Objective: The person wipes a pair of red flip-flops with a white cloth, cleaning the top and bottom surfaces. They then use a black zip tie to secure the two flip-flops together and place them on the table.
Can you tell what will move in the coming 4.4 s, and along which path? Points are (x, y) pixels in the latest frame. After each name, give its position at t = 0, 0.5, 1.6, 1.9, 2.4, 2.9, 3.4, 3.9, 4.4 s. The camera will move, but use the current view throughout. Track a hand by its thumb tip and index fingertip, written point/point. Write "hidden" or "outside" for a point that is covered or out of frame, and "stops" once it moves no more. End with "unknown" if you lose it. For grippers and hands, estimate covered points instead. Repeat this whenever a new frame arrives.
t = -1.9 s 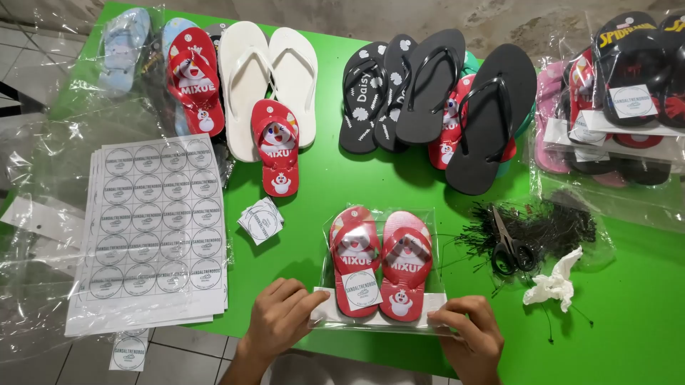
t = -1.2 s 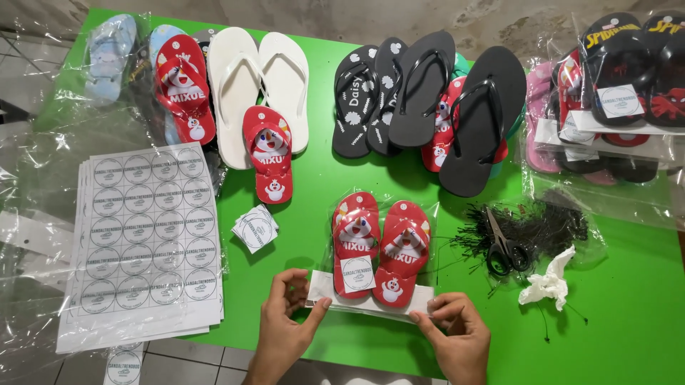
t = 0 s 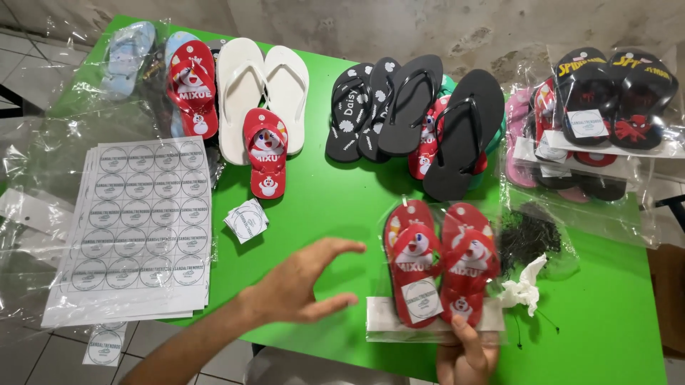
bagged pair of red flip-flops: (439, 267) (535, 304) (531, 313) (529, 312) (553, 259) (514, 249) (506, 257) (503, 258) (497, 260)
bunch of black Daisy and plain flip-flops: (379, 109) (379, 109) (379, 109) (379, 109) (379, 109) (352, 96) (354, 97) (364, 96) (287, 79)
large plain black flip-flop: (464, 135) (464, 135) (424, 121) (418, 120) (418, 151) (427, 145) stops
left hand: (357, 300)/(364, 250) (505, 164)/(525, 146) (466, 157)/(468, 141) (457, 157)/(457, 143) (477, 149)/(484, 115) (344, 87)/(320, 76) (358, 87)/(332, 86) (359, 107)/(350, 100) (297, 70)/(280, 62)
right hand: (455, 319)/(478, 286) (545, 369)/(557, 347) (538, 379)/(544, 375) (546, 375)/(556, 370) (567, 310)/(596, 297) (535, 298)/(561, 285) (528, 304)/(550, 288) (527, 305)/(550, 288) (522, 309)/(548, 287)

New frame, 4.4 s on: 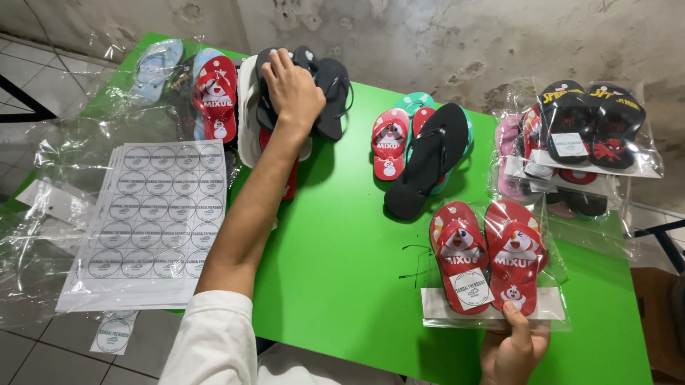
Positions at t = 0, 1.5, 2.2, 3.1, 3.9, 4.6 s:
bagged pair of red flip-flops: (488, 260) (490, 261) (512, 270) (497, 151) (477, 144) (477, 150)
bunch of black Daisy and plain flip-flops: (302, 91) (291, 101) stops
large plain black flip-flop: (427, 160) (345, 98) (332, 114) stops
small red Mixue flip-flop: (390, 143) (390, 143) (390, 143) (390, 143) (356, 134) (359, 126)
small red Mixue flip-flop: (423, 118) (423, 118) (438, 139) (412, 148) (407, 146) (406, 146)
left hand: (310, 85)/(295, 77) (338, 69)/(326, 70) (469, 160)/(468, 132) (434, 137)/(437, 112) (400, 109)/(395, 99) (397, 135)/(379, 115)
right hand: (510, 304)/(534, 285) (512, 305)/(536, 288) (528, 319)/(552, 304) (491, 177)/(534, 178) (484, 170)/(511, 172) (468, 185)/(447, 176)

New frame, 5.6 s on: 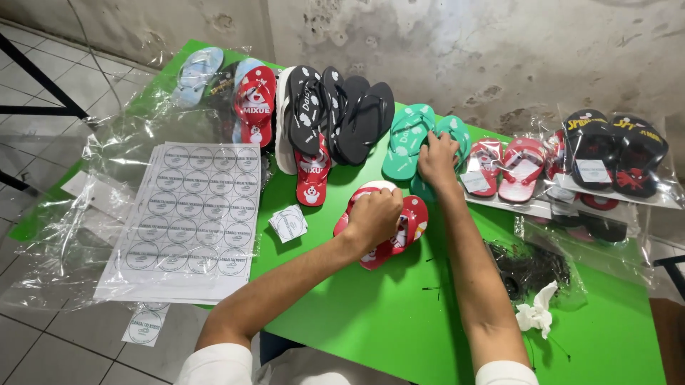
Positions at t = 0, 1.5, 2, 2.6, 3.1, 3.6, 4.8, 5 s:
bagged pair of red flip-flops: (503, 171) (493, 169) (470, 154) stops
teal Daisy flip-flop: (446, 150) (399, 140) stops
small red Mixue flip-flop: (359, 212) (355, 203) (365, 204) (380, 202) (387, 202) (376, 203) (351, 198) (354, 196)
white cloth: (536, 312) (536, 312) (536, 312) (536, 312) (536, 312) (527, 294) (359, 221) (352, 223)
left hand: (394, 219)/(390, 203) (393, 225)/(389, 210) (391, 225)/(388, 213) (408, 222)/(398, 212) (381, 223)/(377, 200) (369, 210)/(362, 195) (363, 202)/(360, 193) (358, 201)/(358, 194)
right hand: (424, 147)/(430, 132) (466, 168)/(481, 159) (442, 156)/(452, 136) (448, 237)/(439, 217) (514, 293)/(528, 275) (525, 310)/(531, 303) (374, 242)/(365, 233) (363, 260)/(354, 237)

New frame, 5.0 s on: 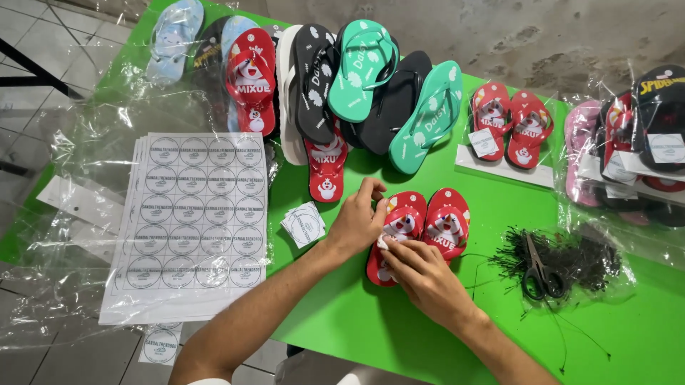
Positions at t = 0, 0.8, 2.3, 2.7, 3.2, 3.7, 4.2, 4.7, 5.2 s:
small red Mixue flip-flop: (396, 235) (398, 238) (408, 255) (407, 269) (413, 263) (406, 267) (409, 255) (406, 240) (395, 223)
white cloth: (385, 245) (381, 289) (493, 222) (494, 242) (529, 218) (489, 232) (492, 223) (463, 236) (405, 278)
left hand: (384, 201)/(383, 192) (388, 204)/(397, 191) (408, 215)/(438, 210) (421, 237)/(432, 251) (416, 220)/(431, 244) (414, 223)/(432, 246) (400, 217)/(432, 225) (393, 205)/(421, 203) (371, 190)/(406, 205)
right hand: (393, 271)/(382, 248) (391, 294)/(373, 297) (453, 233)/(448, 230) (450, 258)/(458, 247) (478, 226)/(464, 221) (459, 240)/(441, 241) (452, 233)/(443, 225) (426, 252)/(420, 244) (401, 300)/(391, 289)

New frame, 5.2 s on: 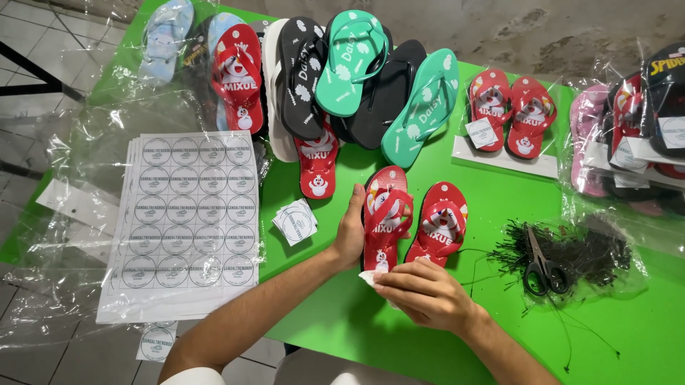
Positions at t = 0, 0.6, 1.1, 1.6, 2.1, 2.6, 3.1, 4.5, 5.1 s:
small red Mixue flip-flop: (385, 219) (389, 230) (395, 246) (392, 240) (395, 244) (399, 258) (402, 260) (399, 234) (403, 235)
white cloth: (371, 278) (403, 256) (448, 229) (446, 228) (424, 235) (446, 226) (421, 253) (453, 239) (400, 262)
left hand: (360, 186)/(397, 200) (364, 187)/(403, 199) (384, 197)/(415, 228) (379, 188)/(412, 219) (385, 203)/(416, 212) (415, 233)/(434, 222) (414, 229)/(429, 222) (389, 203)/(413, 198) (389, 208)/(415, 198)
right hand: (388, 298)/(378, 287) (417, 276)/(412, 269) (434, 238)/(453, 208) (464, 230)/(473, 219) (436, 239)/(431, 241) (450, 236)/(453, 242) (433, 249)/(421, 268) (441, 233)/(440, 231) (408, 285)/(407, 280)

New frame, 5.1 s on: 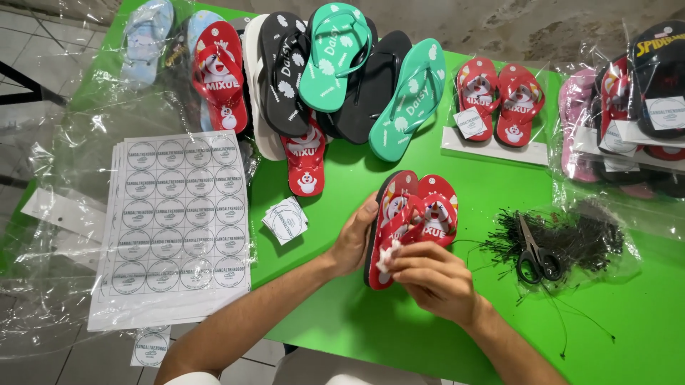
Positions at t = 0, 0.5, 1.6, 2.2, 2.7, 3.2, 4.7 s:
small red Mixue flip-flop: (392, 229) (394, 242) (388, 251) (387, 250) (390, 246) (388, 249) (366, 228)
white cloth: (387, 257) (435, 245) (386, 248) (395, 242) (392, 248) (438, 213) (412, 235)
left hand: (376, 202)/(403, 191) (396, 215)/(390, 206) (383, 213)/(408, 199) (379, 212)/(405, 190) (375, 214)/(398, 187) (375, 214)/(401, 190) (337, 197)/(361, 170)
right hand: (395, 279)/(395, 274) (450, 251)/(460, 251) (389, 266)/(386, 254) (398, 251)/(390, 241) (393, 257)/(384, 251) (440, 221)/(433, 208) (414, 243)/(406, 244)

